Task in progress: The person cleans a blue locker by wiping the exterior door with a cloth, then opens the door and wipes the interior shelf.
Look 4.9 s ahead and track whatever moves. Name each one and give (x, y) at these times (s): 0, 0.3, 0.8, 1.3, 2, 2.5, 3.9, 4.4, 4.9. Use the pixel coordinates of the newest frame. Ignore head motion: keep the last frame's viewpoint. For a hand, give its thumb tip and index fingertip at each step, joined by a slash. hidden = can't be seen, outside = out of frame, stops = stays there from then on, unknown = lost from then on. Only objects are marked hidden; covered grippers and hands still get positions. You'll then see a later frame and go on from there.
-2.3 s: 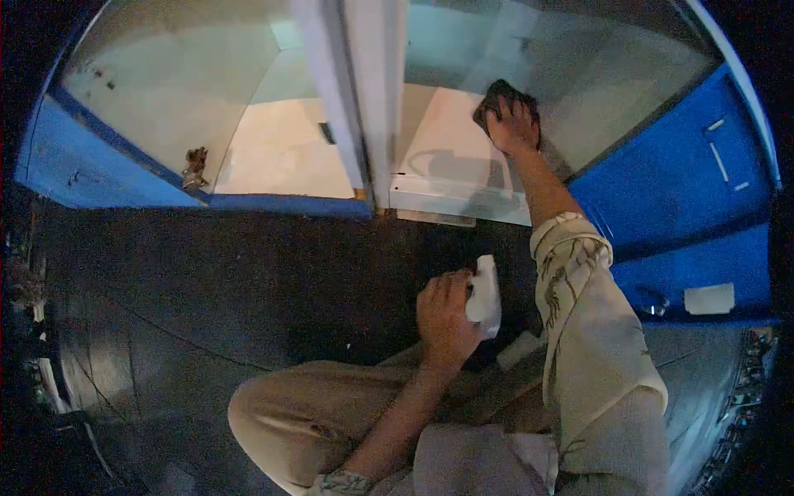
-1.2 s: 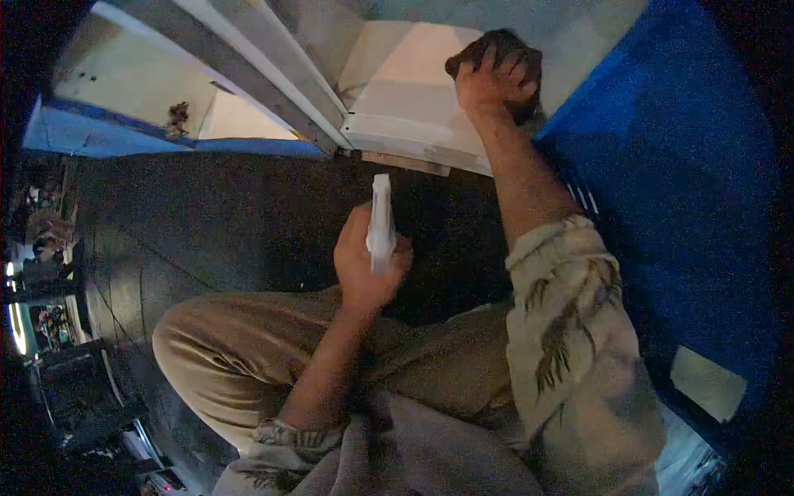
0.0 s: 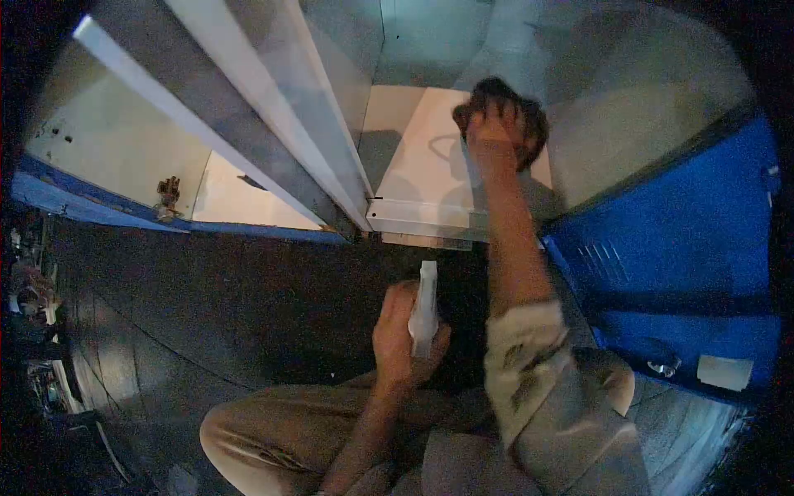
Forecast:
dark brown cloth: (500, 118) (521, 128) (447, 153) (427, 63) (413, 140) (417, 91) (502, 172) hidden hidden
white spray bottle: (424, 310) (409, 309) (399, 317) (432, 336) (421, 324) (421, 337) (418, 326) (423, 334) (425, 335)
left hand: (438, 323)/(423, 287) (424, 319)/(412, 291) (418, 305)/(402, 285) (431, 316)/(415, 297) (432, 315)/(417, 293) (426, 316)/(407, 298) (436, 316)/(418, 299) (435, 316)/(416, 297) (441, 316)/(422, 290)
right hand: (471, 112)/(490, 98) (554, 128)/(535, 108) (411, 152)/(424, 128) (393, 72)/(404, 48) (386, 171)/(390, 143) (379, 99)/(390, 76) (469, 156)/(499, 138) unknown

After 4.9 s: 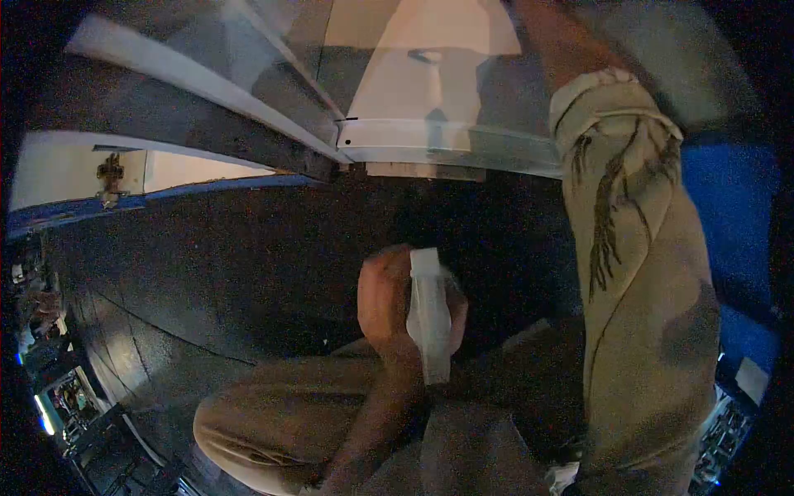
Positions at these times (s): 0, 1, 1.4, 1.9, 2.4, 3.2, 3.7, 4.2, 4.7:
dark brown cloth: hidden outside outside outside (451, 53) outside (393, 47) outside outside
white spray bottle: (429, 315) (440, 313) (449, 325) (436, 306) (441, 306) (453, 331) (431, 308) (439, 327) (419, 325)
left hand: (451, 282)/(422, 250) (455, 287)/(419, 255) (458, 282)/(438, 257) (446, 283)/(413, 252) (457, 286)/(425, 263) (435, 284)/(435, 267) (431, 276)/(407, 252) (431, 289)/(420, 269) (421, 280)/(402, 264)

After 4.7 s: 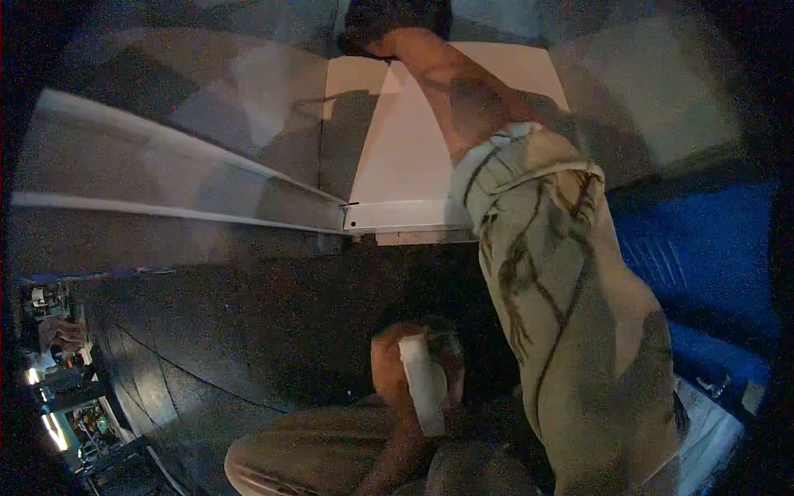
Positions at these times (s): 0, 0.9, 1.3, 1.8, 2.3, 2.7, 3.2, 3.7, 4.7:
dark brown cloth: (395, 20) (498, 94) (490, 13) (495, 28) (482, 122) (448, 22) (436, 11) (414, 117) (385, 45)
white spray bottle: (424, 382) (428, 368) (437, 381) (437, 373) (432, 359) (437, 376) (443, 374) (431, 367) (437, 374)
left hand: (424, 344)/(409, 329) (448, 346)/(414, 326) (455, 350)/(423, 329) (455, 347)/(423, 329) (442, 337)/(416, 320) (441, 344)/(421, 329) (432, 346)/(415, 329) (445, 347)/(413, 324) (449, 343)/(419, 324)
right hand: (351, 6)/outside (445, 86)/(482, 51) (438, 9)/outside (448, 18)/outside (411, 111)/(462, 75) (396, 31)/(411, 5) (387, 33)/(402, 22) (362, 141)/(366, 93) (346, 68)/(349, 39)

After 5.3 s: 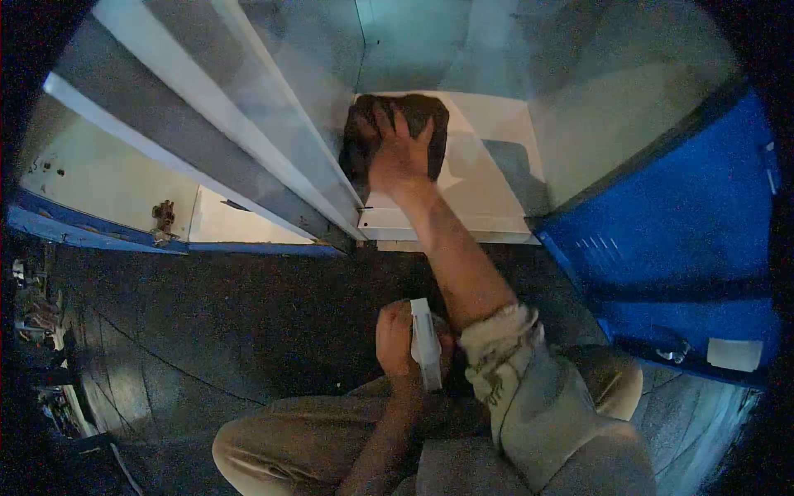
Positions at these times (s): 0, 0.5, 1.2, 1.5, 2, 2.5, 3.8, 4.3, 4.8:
dark brown cloth: (395, 136) (399, 65) (480, 68) (482, 92) (487, 152) (477, 63) (479, 74) (493, 170) (481, 82)
white spray bottle: (426, 343) (433, 362) (429, 344) (431, 341) (421, 340) (426, 355) (428, 346) (424, 337) (425, 347)
left hand: (424, 323)/(411, 305) (412, 328)/(412, 320) (439, 325)/(409, 302) (440, 327)/(413, 304) (439, 325)/(412, 307) (402, 320)/(413, 317) (427, 322)/(409, 308) (438, 328)/(415, 306) (434, 316)/(415, 301)
right hand: (364, 155)/(362, 118) (360, 74)/(365, 55) (451, 70)/(461, 59) (451, 89)/(473, 67) (443, 134)/(478, 114) (448, 58)/(465, 45) (454, 71)/(464, 62) (448, 150)/(485, 132) (451, 76)/(477, 63)

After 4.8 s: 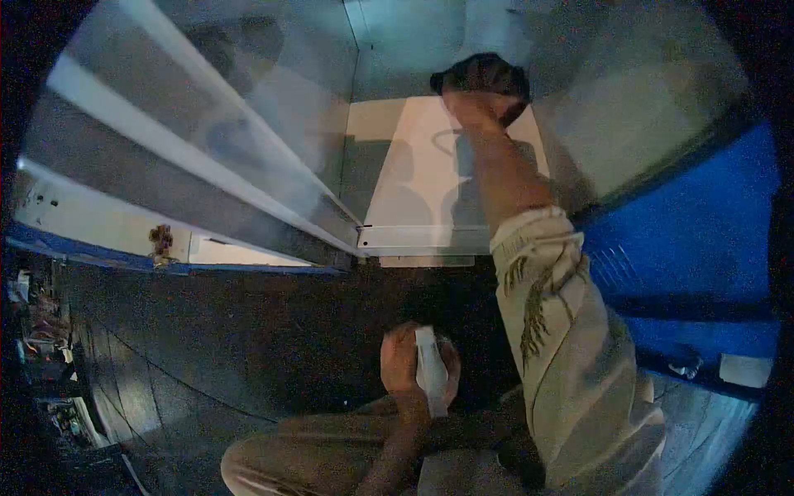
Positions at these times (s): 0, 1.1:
dark brown cloth: (481, 84) (438, 155)
right hand: (449, 79)/(476, 64) (391, 163)/(410, 122)

